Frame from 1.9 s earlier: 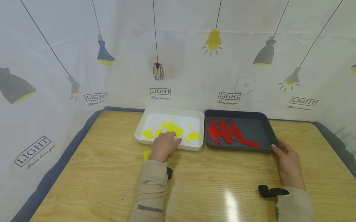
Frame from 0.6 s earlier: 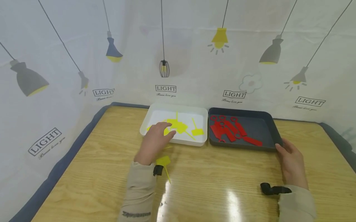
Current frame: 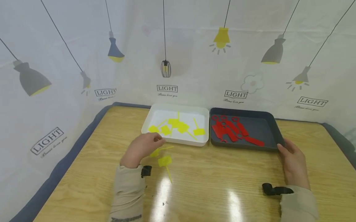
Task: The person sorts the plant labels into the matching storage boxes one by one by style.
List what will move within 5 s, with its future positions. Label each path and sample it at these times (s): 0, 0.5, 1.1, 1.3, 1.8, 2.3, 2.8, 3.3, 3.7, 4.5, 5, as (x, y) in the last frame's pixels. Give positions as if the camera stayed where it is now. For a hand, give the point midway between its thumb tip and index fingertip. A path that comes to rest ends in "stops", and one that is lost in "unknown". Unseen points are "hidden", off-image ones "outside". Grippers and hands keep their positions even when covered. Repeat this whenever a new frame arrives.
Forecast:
yellow T-shaped plant label: (156, 152) (156, 152) (155, 150) (155, 150) (157, 152) (156, 152) (159, 156) (162, 154) (166, 145) (165, 131) (161, 122)
left hand: (165, 140) (158, 145) (158, 147) (158, 148) (158, 151) (159, 151) (159, 151) (163, 146) (165, 136) (164, 127) (162, 118)

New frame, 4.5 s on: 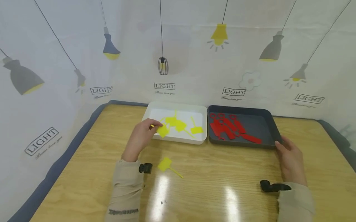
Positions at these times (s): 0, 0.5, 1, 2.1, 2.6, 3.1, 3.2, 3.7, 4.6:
yellow T-shaped plant label: (163, 131) (159, 121) (157, 117) (158, 120) (160, 119) (160, 120) (160, 120) hidden hidden
left hand: (161, 126) (160, 117) (159, 113) (158, 117) (160, 119) (160, 119) (161, 119) (166, 115) (177, 123)

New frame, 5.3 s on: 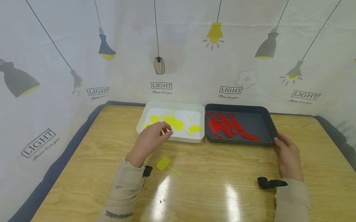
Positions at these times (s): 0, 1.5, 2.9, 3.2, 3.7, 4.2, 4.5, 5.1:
yellow T-shaped plant label: (164, 163) (165, 161) (162, 159) (161, 161) (159, 164) (170, 154) (172, 153) (172, 152)
left hand: (173, 132) (167, 158) (162, 158) (161, 158) (161, 154) (166, 152) stops

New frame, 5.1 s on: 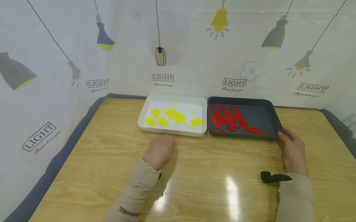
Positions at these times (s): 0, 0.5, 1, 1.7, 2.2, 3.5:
yellow T-shaped plant label: (174, 146) (174, 146) (165, 147) (172, 128) (181, 122) hidden
left hand: (170, 145) (175, 142) (176, 135) (181, 114) (188, 112) unknown

